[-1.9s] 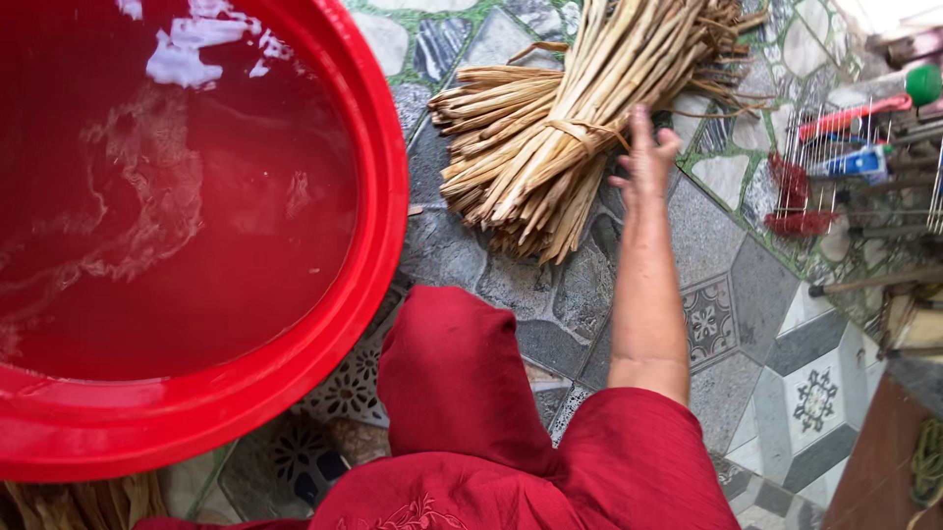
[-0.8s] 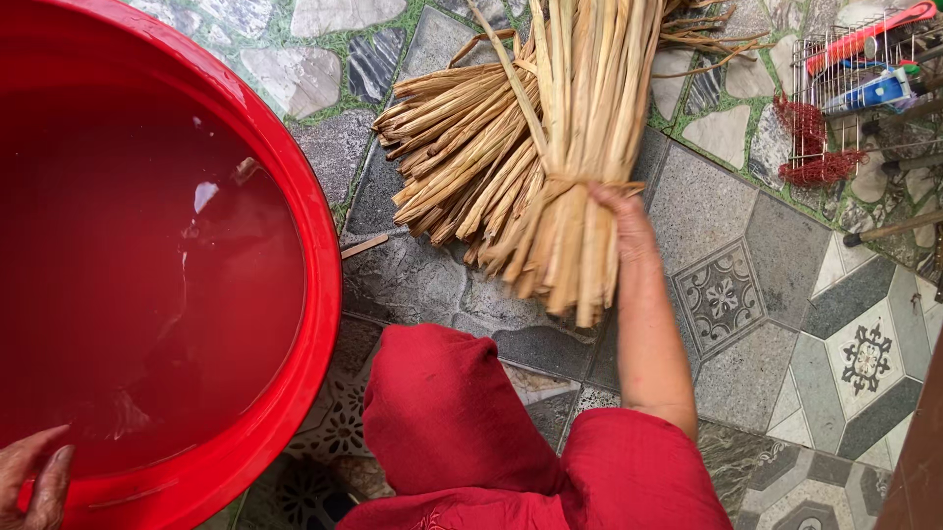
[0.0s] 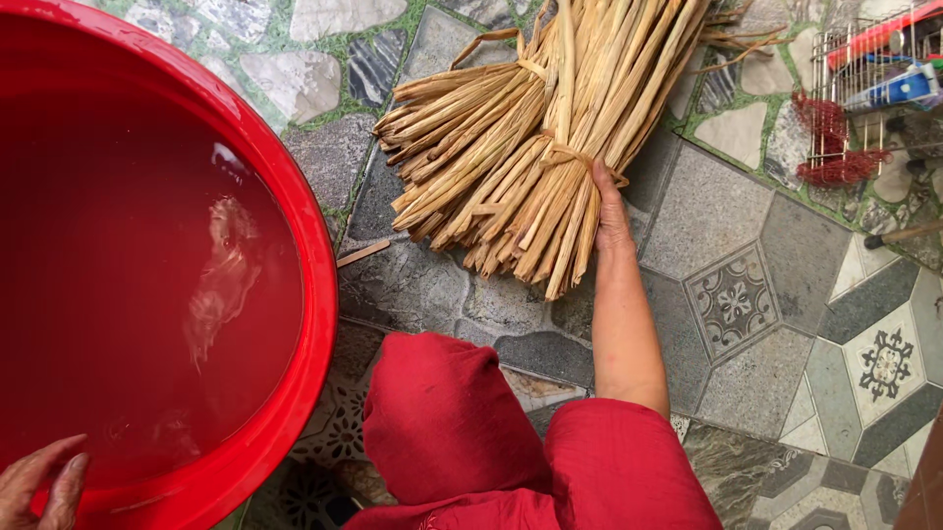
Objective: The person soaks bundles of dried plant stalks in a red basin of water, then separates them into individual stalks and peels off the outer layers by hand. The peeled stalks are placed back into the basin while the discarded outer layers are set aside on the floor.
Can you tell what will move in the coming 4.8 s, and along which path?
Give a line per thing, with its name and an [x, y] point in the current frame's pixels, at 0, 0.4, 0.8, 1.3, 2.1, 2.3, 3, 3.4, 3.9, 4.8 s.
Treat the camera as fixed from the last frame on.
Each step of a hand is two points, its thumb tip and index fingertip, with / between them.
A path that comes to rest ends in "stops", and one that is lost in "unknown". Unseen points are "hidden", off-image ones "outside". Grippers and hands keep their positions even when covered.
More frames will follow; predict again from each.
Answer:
tied bundle of dried stalks: [607, 110] [629, 126] [615, 128] [613, 111] outside outside outside outside outside [28, 362]
tied bundle of dried stalks: [538, 155] [558, 130] [573, 157] [563, 139] outside outside outside outside outside outside
left hand: [83, 453]/[75, 446] [82, 461]/[76, 449] [76, 457]/[73, 445] [75, 463]/[72, 446] [87, 469]/[76, 442] [97, 504]/[73, 492] [123, 416]/outside outside [82, 331]/[11, 266] outside
right hand: [598, 163]/[578, 162] [630, 184]/[610, 176] [606, 185]/[594, 183] [611, 185]/[594, 176] [414, 113]/[399, 64] [48, 255]/outside [204, 299]/[30, 235] [123, 194]/[20, 197] [134, 205]/[88, 194] [183, 227]/[151, 203]

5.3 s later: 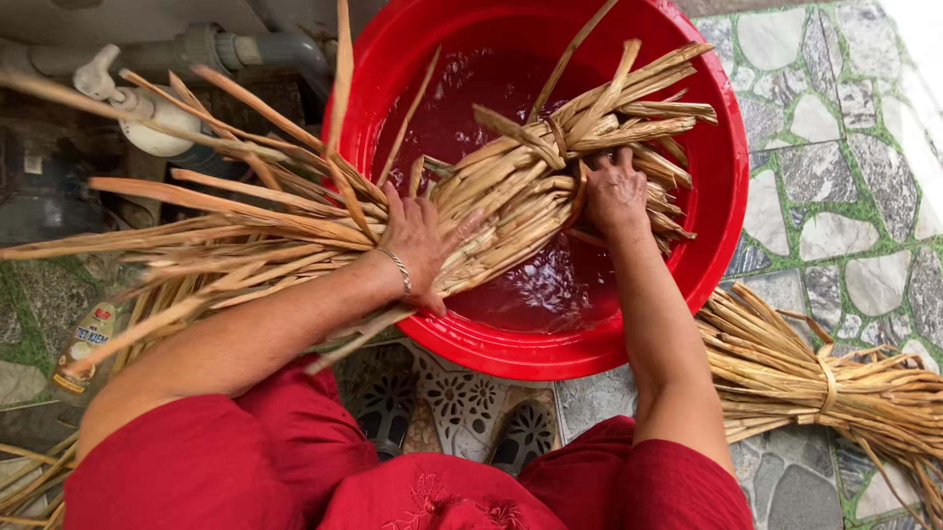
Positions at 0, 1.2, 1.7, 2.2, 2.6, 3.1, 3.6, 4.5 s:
tied bundle of dried stalks: [427, 228] [551, 163] [562, 173] [584, 180] [558, 162] [408, 148] [376, 135] [394, 147]
tied bundle of dried stalks: [464, 177] [554, 102] [572, 113] [590, 112] [570, 102] [434, 86] [416, 88] [435, 112]
left hand: [436, 316]/[476, 208] [434, 210]/[461, 116] [408, 194]/[441, 135] [433, 193]/[440, 164] [411, 170]/[415, 145] [276, 69]/[296, 55] [238, 131]/[262, 45] [469, 185]/[489, 99]
right hand: [588, 193]/[578, 162] [533, 187]/[536, 156] [537, 227]/[539, 152] [537, 222]/[531, 185] [545, 208]/[543, 197] [585, 276]/[591, 161] [554, 260]/[560, 228] [462, 313]/[459, 237]

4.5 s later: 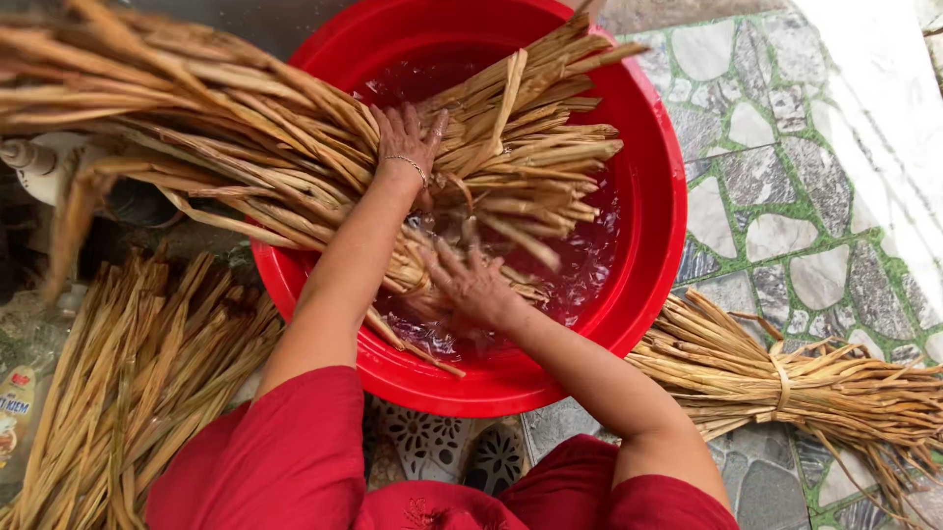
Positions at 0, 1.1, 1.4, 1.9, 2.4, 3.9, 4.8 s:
tied bundle of dried stalks: [346, 169] [314, 192] [302, 143] [318, 200] [296, 222] [346, 174] [346, 174]
tied bundle of dried stalks: [383, 132] [344, 128] [339, 147] [393, 130] stops
single dried stalk: hidden hidden hidden hidden hidden [490, 198] [604, 212]
left hand: [426, 200]/[437, 116] [375, 144]/[377, 106] [329, 175]/[356, 104] [373, 242]/[415, 196] [301, 171]/[262, 111] [473, 214]/[485, 213] [582, 246]/[576, 249]
right hand: [430, 325]/[420, 251] [439, 296]/[435, 228] [480, 231]/[478, 187] [606, 179]/[603, 168] [424, 317]/[396, 248] [505, 184]/[489, 186] [666, 131]/[652, 130]

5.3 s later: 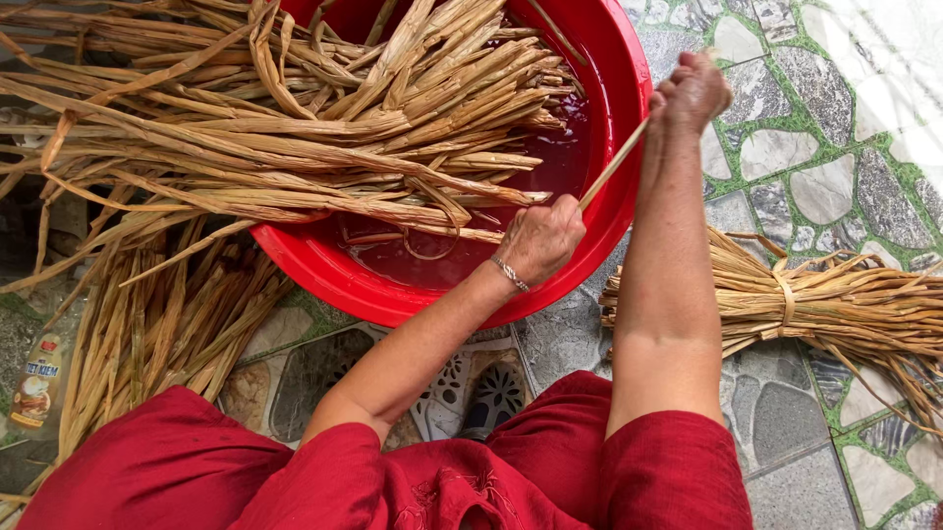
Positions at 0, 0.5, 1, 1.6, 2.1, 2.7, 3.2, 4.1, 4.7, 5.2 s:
single dried stalk: [613, 165] [688, 166] [597, 200] [592, 184] hidden hidden hidden hidden hidden hidden
single dried stalk: hidden hidden hidden [507, 134] [379, 108] [421, 140] [444, 184] [456, 176] [524, 175] [561, 168]
left hand: [576, 217]/[566, 223] [508, 259]/[499, 259] [490, 155]/[482, 158] [489, 152]/[487, 132] [457, 94]/[458, 83] [457, 142]/[458, 133] [475, 184]/[474, 198] [475, 169]/[474, 166] [518, 179]/[527, 200] [574, 165]/[571, 190]
right hand: [695, 65]/[694, 61] [831, 81]/[822, 78] [630, 48]/[609, 72] [570, 111]/[578, 82] [530, 150]/[533, 150] [501, 171]/[505, 169] [503, 184]/[508, 187] [489, 170]/[489, 146] [570, 92]/[543, 105] [654, 51]/[626, 71]

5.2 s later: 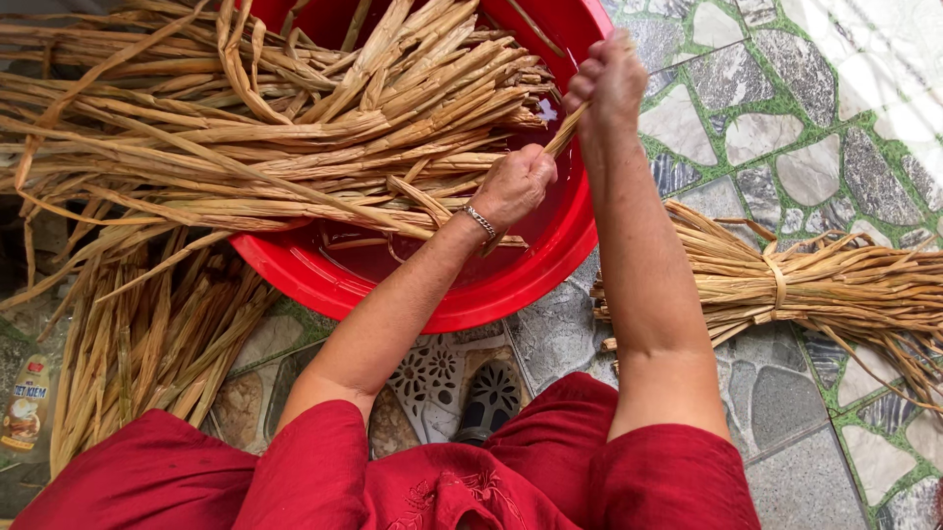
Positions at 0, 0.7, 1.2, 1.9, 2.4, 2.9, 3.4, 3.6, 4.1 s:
single dried stalk: [538, 162] [568, 202] [612, 217] [620, 232] [497, 250] [397, 264] [399, 239] hidden hidden
single dried stalk: hidden hidden hidden hidden hidden [347, 182] [368, 150] [409, 163] [396, 141]
left hand: [550, 158]/[549, 183] [557, 219]/[550, 225] [554, 251]/[541, 261] [448, 308]/[438, 309] [380, 293]/[362, 284] [372, 211]/[373, 203] [385, 151]/[374, 158] [411, 171]/[416, 149] [397, 158]/[406, 135]
right hand: [624, 37]/[597, 59] [703, 67]/[690, 68] [792, 84]/[787, 86] [902, 131]/[870, 128] unknown

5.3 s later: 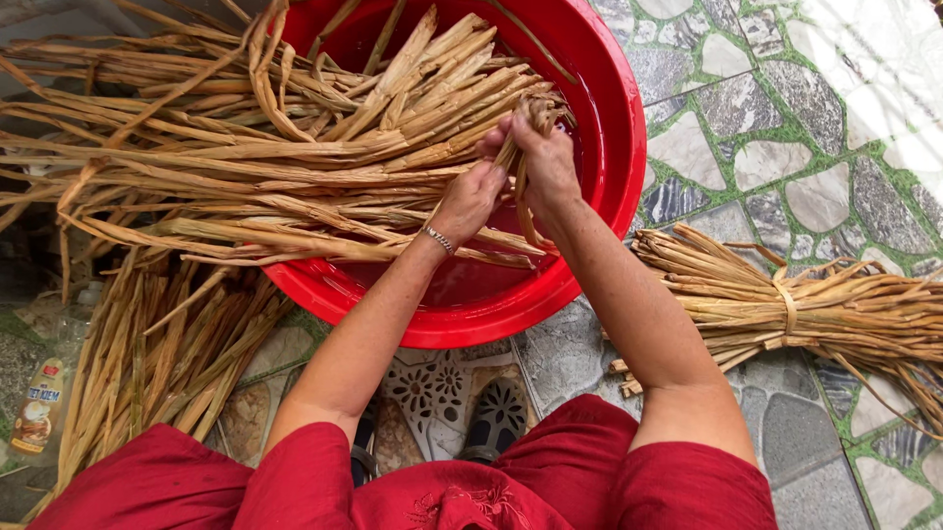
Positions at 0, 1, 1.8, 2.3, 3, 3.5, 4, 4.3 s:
single dried stalk: [494, 169] [603, 217] [606, 236] [629, 215] [591, 238] [560, 257] [546, 283] [559, 216]
single dried stalk: hidden hidden hidden hidden [422, 235] [486, 143] [514, 137] [544, 165]
left hand: [500, 167]/[499, 183] [522, 273]/[514, 276] [454, 300]/[444, 298] [457, 249]/[456, 249] [467, 254]/[470, 234] [505, 136]/[517, 131] [548, 111]/[550, 125] [555, 148]/[554, 179]
right hand: [519, 115]/[504, 123] [772, 95]/[767, 81] [861, 131]/[841, 127] unknown

